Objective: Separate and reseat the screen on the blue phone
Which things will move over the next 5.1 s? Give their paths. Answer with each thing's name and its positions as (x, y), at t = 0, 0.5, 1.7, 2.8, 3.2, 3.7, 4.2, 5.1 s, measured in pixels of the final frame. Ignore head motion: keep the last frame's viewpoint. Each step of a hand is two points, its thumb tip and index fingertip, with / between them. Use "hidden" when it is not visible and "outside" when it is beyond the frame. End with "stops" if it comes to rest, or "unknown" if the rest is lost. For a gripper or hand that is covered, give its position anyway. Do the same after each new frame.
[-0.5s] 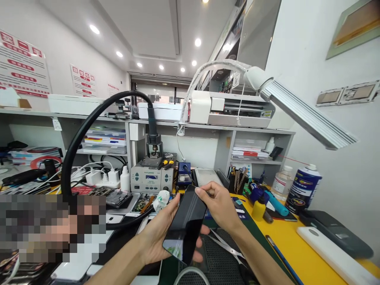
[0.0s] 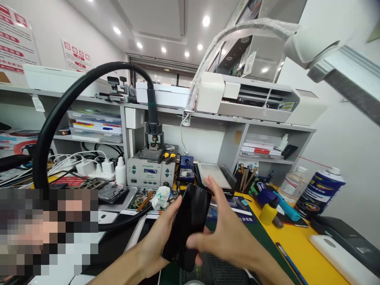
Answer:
phone with black screen: (187, 226) (187, 229) (170, 207) (169, 212) (165, 205) (166, 206) stops
left hand: (183, 195)/(208, 214) (182, 207)/(204, 236) (158, 185)/(189, 197) (153, 193)/(184, 202) (146, 186)/(182, 195) (143, 189)/(183, 198) (152, 189)/(185, 197) (149, 188)/(186, 203)
right hand: (190, 231)/(209, 177) (184, 230)/(191, 197) (195, 208)/(182, 247) (173, 226)/(169, 251) (165, 244)/(156, 268) (164, 238)/(159, 265) (157, 246)/(160, 261) (175, 236)/(158, 276)

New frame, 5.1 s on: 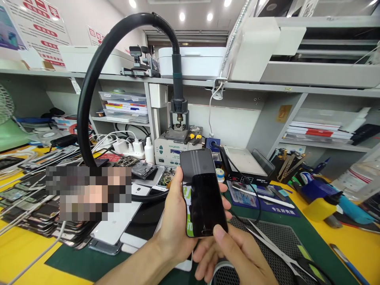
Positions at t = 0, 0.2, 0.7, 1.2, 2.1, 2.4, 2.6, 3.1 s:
phone with black screen: (202, 192) (202, 193) (185, 179) (184, 180) (190, 190) (192, 191) stops
thin white tape ring: (222, 276) (222, 276) (222, 276) (298, 283) (290, 231) stops
black-handled scissors: (290, 262) (290, 262) (290, 262) (290, 262) outside (323, 239) (282, 225) (254, 196)
left hand: (182, 169)/(225, 188) (183, 169)/(226, 190) (171, 159)/(202, 169) (173, 160)/(199, 164) (184, 171)/(205, 175) (186, 171)/(207, 175) (186, 170)/(209, 177) (186, 167)/(213, 177)
right hand: (214, 222)/(196, 256) (213, 225)/(196, 259) (247, 250)/(260, 271) outside outside/(302, 264) (320, 248)/(311, 229) (284, 224)/(284, 216) (247, 195)/(249, 191)

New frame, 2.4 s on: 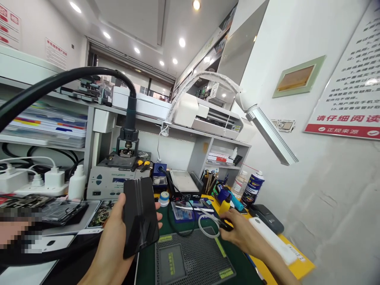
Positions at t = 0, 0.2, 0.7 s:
black-handled scissors: (218, 222) (203, 222) (190, 208)
right hand: (221, 230)/(219, 221) (207, 223)/(207, 217) (186, 210)/(187, 206)

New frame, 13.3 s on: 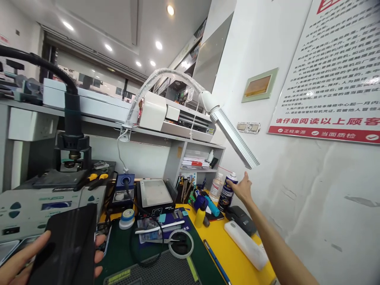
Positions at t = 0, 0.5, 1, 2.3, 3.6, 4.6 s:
dark blue spray can: (227, 192) (229, 187) (249, 209) (200, 273) (202, 274) (186, 265)
spray nozzle with red straw: (231, 173) (237, 168) (259, 176) (204, 203) (189, 217) (163, 220)
right hand: (234, 176)/(240, 172) (234, 173)/(237, 171) (251, 185)/(254, 185) (197, 248)/(207, 205) (197, 249)/(209, 205) (211, 194)/(211, 192)

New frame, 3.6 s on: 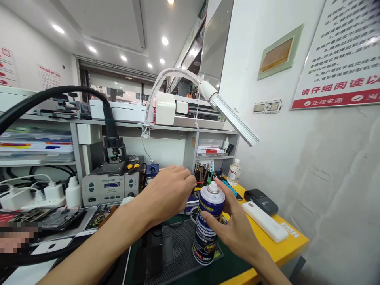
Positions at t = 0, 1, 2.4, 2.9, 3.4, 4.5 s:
dark blue spray can: (208, 225) (196, 219) (190, 215) (190, 211) (192, 208) (195, 201)
blue spray can cap: (218, 186) (218, 186) (202, 182) (204, 183) (206, 185) (208, 187)
spray nozzle with red straw: (198, 188) (179, 191) (181, 204) (182, 204) (184, 206) (186, 208)
left hand: (190, 187)/(190, 191) (179, 199)/(179, 192) (179, 208)/(186, 207) (179, 210)/(187, 210) (180, 211)/(187, 209) (180, 214)/(187, 210)
right hand: (205, 210)/(214, 180) (224, 176)/(225, 175) (189, 185)/(189, 171) (190, 182)/(189, 171) (192, 183)/(188, 171) (190, 187)/(188, 173)

